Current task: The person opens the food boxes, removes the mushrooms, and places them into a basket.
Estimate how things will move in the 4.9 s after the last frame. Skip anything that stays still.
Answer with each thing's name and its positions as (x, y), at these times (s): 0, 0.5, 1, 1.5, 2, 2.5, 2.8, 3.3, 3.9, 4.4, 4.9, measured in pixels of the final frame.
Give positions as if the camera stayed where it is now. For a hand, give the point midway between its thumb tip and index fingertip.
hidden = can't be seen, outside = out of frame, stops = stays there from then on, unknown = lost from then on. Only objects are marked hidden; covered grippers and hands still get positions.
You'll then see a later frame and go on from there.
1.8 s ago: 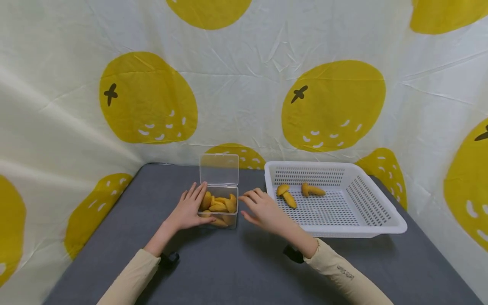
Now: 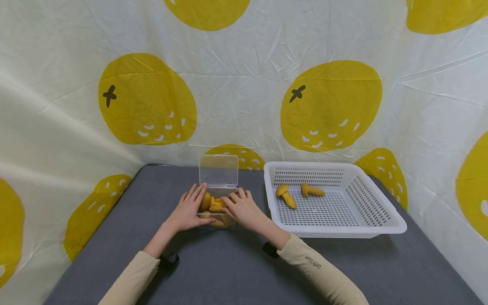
yellow-brown toy mushroom: (221, 202) (222, 202) (230, 204) (256, 201) (281, 195) (305, 181) (312, 171) (308, 165) (299, 161) (299, 197) (299, 197)
right hand: (226, 206) (228, 205) (240, 203) (263, 202) (291, 197) (315, 183) (320, 171) (314, 164) (306, 162) (305, 166) (309, 169)

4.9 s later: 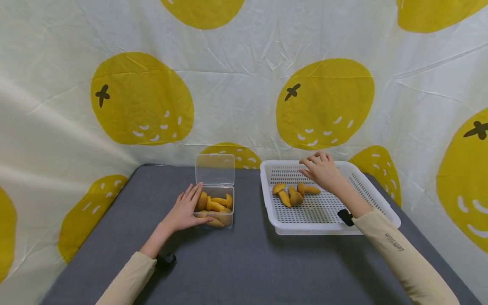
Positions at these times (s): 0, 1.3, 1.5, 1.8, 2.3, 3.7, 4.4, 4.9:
right hand: (305, 168) (278, 201) (267, 204) (246, 206) (223, 203) (201, 200) stops

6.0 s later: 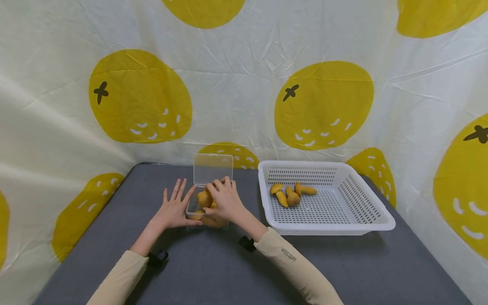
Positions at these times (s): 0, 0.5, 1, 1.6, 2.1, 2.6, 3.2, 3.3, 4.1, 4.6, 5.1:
yellow-brown toy mushroom: (205, 199) (217, 201) (239, 199) (277, 186) (294, 168) (296, 162) (290, 162) (289, 163) (289, 203) stops
right hand: (208, 199) (221, 202) (242, 201) (282, 190) (300, 173) (301, 165) (295, 166) (295, 166) (279, 178) (253, 191) (230, 199)

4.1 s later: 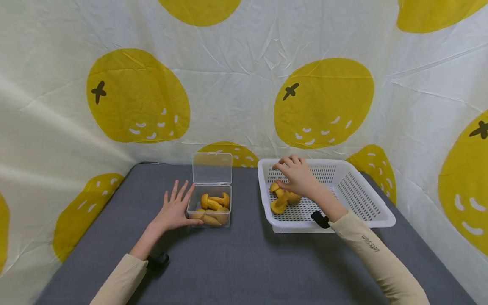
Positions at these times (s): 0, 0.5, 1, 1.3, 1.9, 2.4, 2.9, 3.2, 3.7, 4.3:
yellow-brown toy mushroom: (210, 203) (210, 203) (210, 203) (210, 203) (210, 203) (206, 202) (206, 201) (206, 201) (207, 198) (211, 188)
right hand: (279, 177) (254, 190) (231, 199) (219, 198) (209, 200) (205, 201) (206, 203) (206, 203) (209, 198) (213, 189)

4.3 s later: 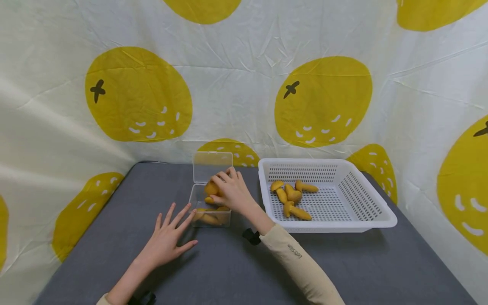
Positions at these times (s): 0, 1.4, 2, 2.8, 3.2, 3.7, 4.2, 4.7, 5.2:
yellow-brown toy mushroom: (212, 189) (283, 172) (312, 160) (313, 159) (326, 201) stops
right hand: (214, 189) (288, 172) (316, 159) (316, 160) (316, 161) (305, 167) (281, 182) (248, 193) (222, 199)

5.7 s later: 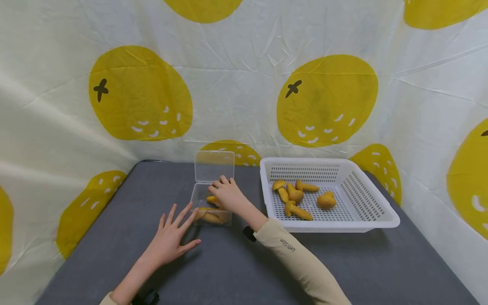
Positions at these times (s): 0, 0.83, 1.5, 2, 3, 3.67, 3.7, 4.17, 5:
yellow-brown toy mushroom: (217, 200) (216, 200) (215, 200) (211, 196) (222, 183) (266, 173) (269, 172) (304, 161) (300, 158)
right hand: (216, 197) (222, 199) (223, 199) (218, 195) (233, 186) (279, 178) (281, 177) (316, 164) (311, 159)

